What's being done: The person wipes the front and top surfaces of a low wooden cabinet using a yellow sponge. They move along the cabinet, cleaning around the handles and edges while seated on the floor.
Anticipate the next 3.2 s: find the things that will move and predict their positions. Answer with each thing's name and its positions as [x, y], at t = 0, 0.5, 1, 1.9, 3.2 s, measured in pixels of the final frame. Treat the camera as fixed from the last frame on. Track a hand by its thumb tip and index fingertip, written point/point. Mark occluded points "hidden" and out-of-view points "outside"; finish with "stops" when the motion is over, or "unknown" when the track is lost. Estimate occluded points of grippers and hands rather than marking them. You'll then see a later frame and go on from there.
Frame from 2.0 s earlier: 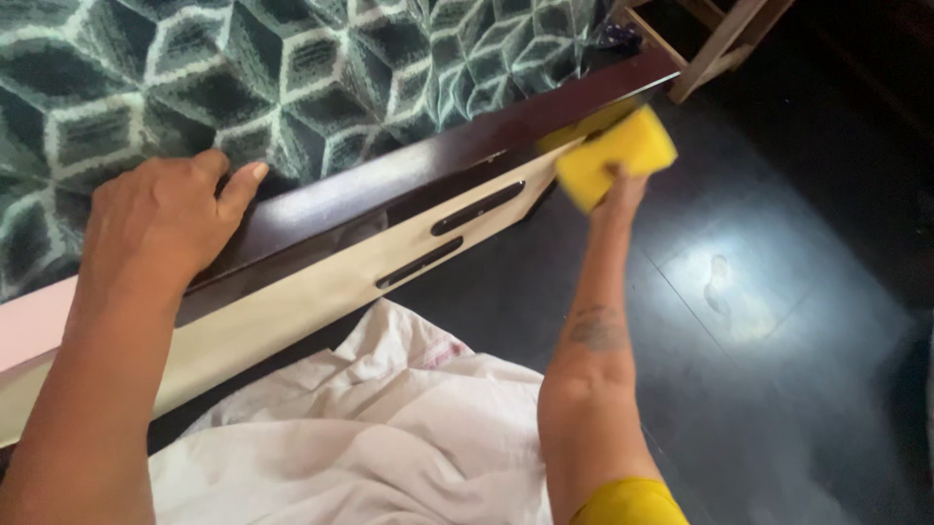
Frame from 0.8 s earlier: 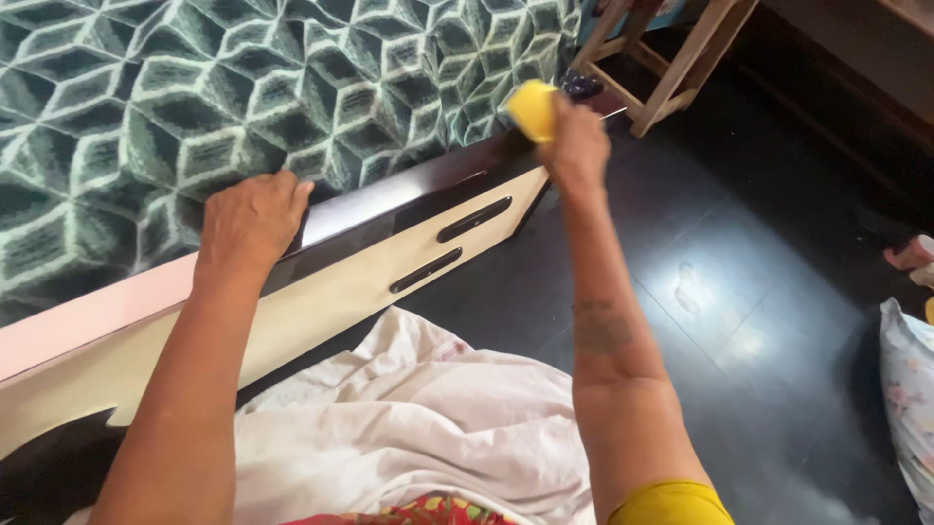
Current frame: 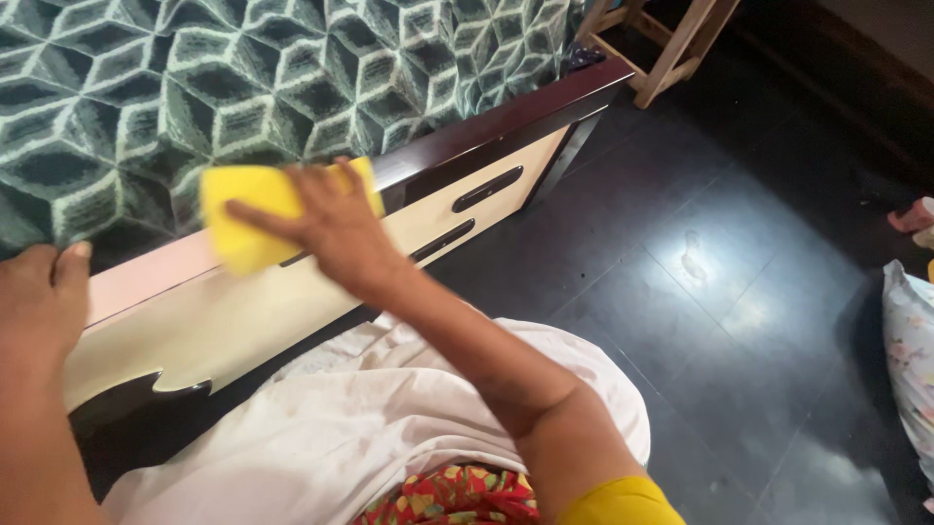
yellow sponge: [285, 213] [582, 149] [468, 208] [448, 228] [485, 243]
right hand: [324, 218]/[223, 199] [570, 173]/[596, 147] [446, 231]/[482, 210] [441, 244]/[464, 225] [485, 257]/[500, 239]

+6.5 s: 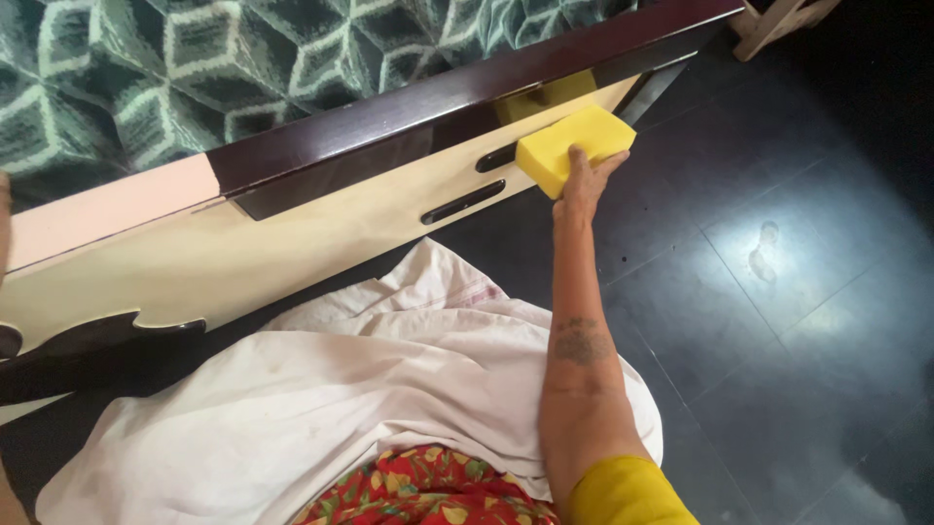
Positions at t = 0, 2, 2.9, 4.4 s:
yellow sponge: [574, 149] [601, 123] [485, 217] [336, 294]
right hand: [573, 148]/[623, 148] [598, 124]/[633, 103] [485, 213]/[516, 196] [338, 300]/[304, 295]

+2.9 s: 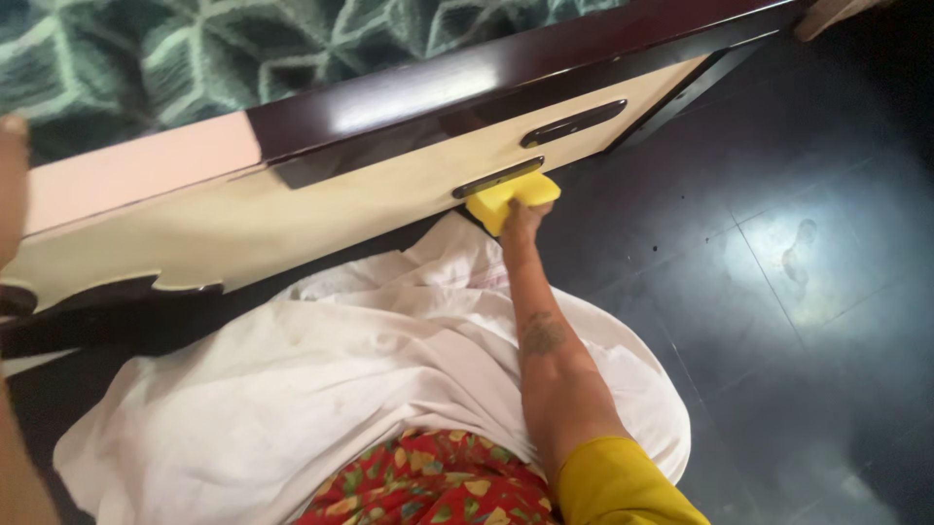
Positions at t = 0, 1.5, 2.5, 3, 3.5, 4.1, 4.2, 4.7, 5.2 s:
yellow sponge: [512, 200] [357, 272] [279, 287] [123, 305] [246, 220] [96, 195] [171, 155] [583, 34] [623, 31]
left hand: [25, 136]/[26, 152] outside outside outside outside outside outside outside/[8, 132] [278, 126]/[218, 153]
right hand: [513, 196]/[546, 180] [359, 278]/[323, 269] [280, 301]/[241, 293] [177, 316]/[84, 324] [253, 226]/[246, 188] [150, 222]/[25, 171] [219, 174]/[116, 124] [580, 55]/outside [637, 57]/outside

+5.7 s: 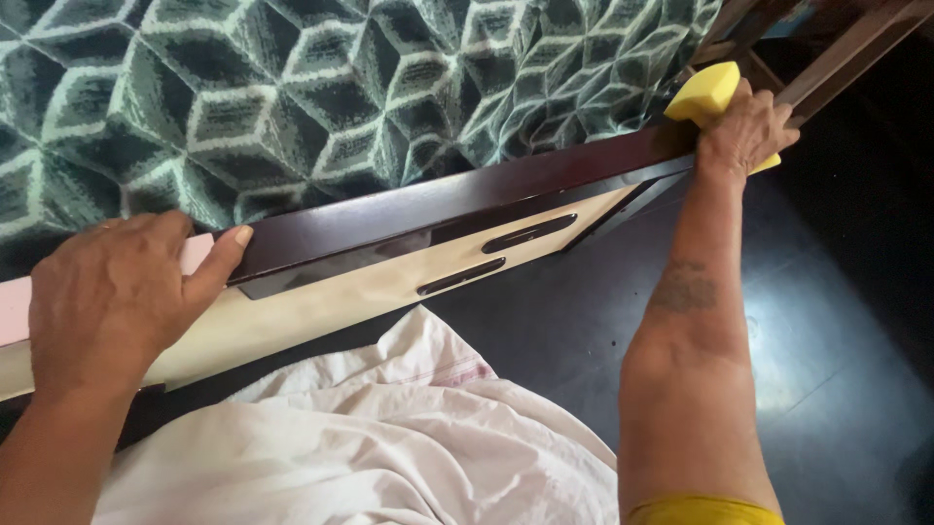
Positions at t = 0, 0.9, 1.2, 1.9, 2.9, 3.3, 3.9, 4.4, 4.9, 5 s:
yellow sponge: [718, 111] [6, 314] outside [388, 187] [532, 153] [221, 188] [600, 143] [314, 198] [568, 185] [615, 166]
left hand: [241, 238]/[166, 271] outside outside [409, 255]/[383, 124] [532, 196]/[541, 123] [262, 235]/[227, 132] [608, 186]/[625, 112] [343, 249]/[331, 154] [567, 200]/[633, 179] [611, 178]/[673, 153]
right hand: [724, 117]/[738, 92] [64, 328]/outside [6, 344]/outside [500, 312]/[517, 246] [531, 293]/[528, 266] [524, 313]/[519, 286] [528, 312]/[521, 284] outside/[651, 475] outside/[719, 486] [743, 519]/[724, 484]

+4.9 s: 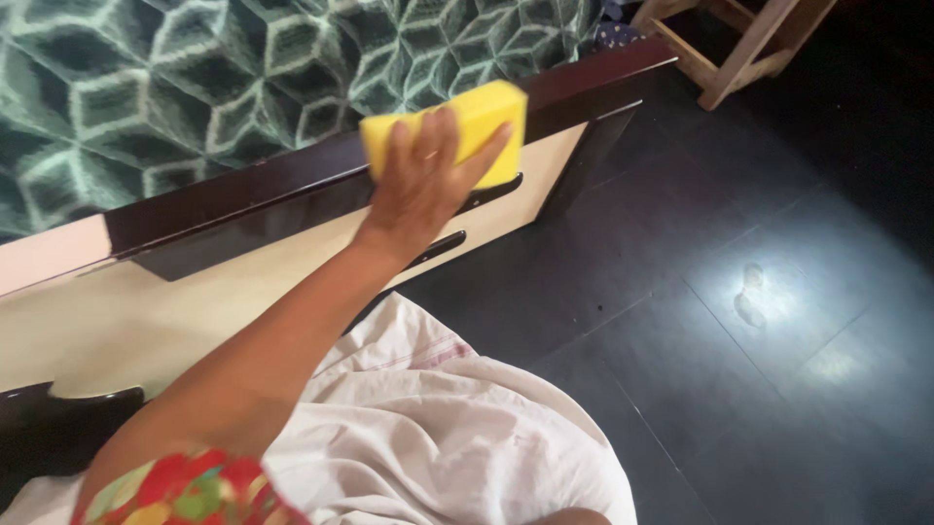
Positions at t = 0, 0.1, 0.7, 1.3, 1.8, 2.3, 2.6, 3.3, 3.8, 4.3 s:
yellow sponge: [445, 139] [493, 113] [318, 238] [366, 232] [493, 186] [265, 273] [141, 356] [157, 325] [40, 294] outside
left hand: [451, 154]/[503, 120] [495, 126]/[543, 88] [304, 253]/[368, 227] [364, 243]/[409, 217] [508, 197]/[532, 170] [264, 280]/[307, 243] [141, 364]/[159, 318] [186, 328]/[93, 295] [75, 302]/[88, 234] outside
right hand: [595, 428]/[576, 393] [604, 424]/[586, 392] [624, 493]/[603, 482] outside/[711, 524] [707, 377]/[644, 338] [660, 393]/[613, 338] [628, 401]/[592, 348] [477, 374]/[454, 324] [451, 359]/[445, 310] [480, 328]/[474, 287]

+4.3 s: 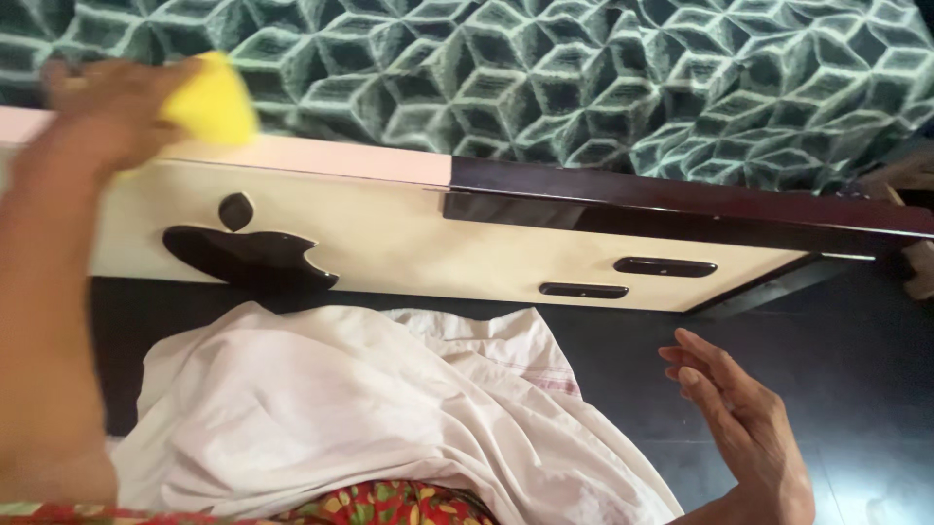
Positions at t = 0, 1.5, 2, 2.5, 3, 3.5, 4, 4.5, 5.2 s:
yellow sponge: [182, 109] [357, 131] [476, 145] [587, 176] [549, 184] [603, 182] [860, 198] [817, 215] [679, 225]
left hand: [183, 135]/[195, 68] [362, 163]/[388, 99] [475, 185]/[512, 128] [589, 208]/[640, 162] [550, 218]/[578, 134] [479, 152]/[470, 147] [465, 212]/[440, 162] [522, 215]/[516, 156] [656, 238]/[680, 170]
right hand: [688, 369]/[685, 335] [715, 375]/[716, 341] [686, 348]/[693, 312] [677, 314]/[685, 285] [572, 232]/[611, 168] [543, 204]/[560, 144] [821, 181]/[869, 159] [813, 194]/[852, 193] [671, 223]/[730, 232]

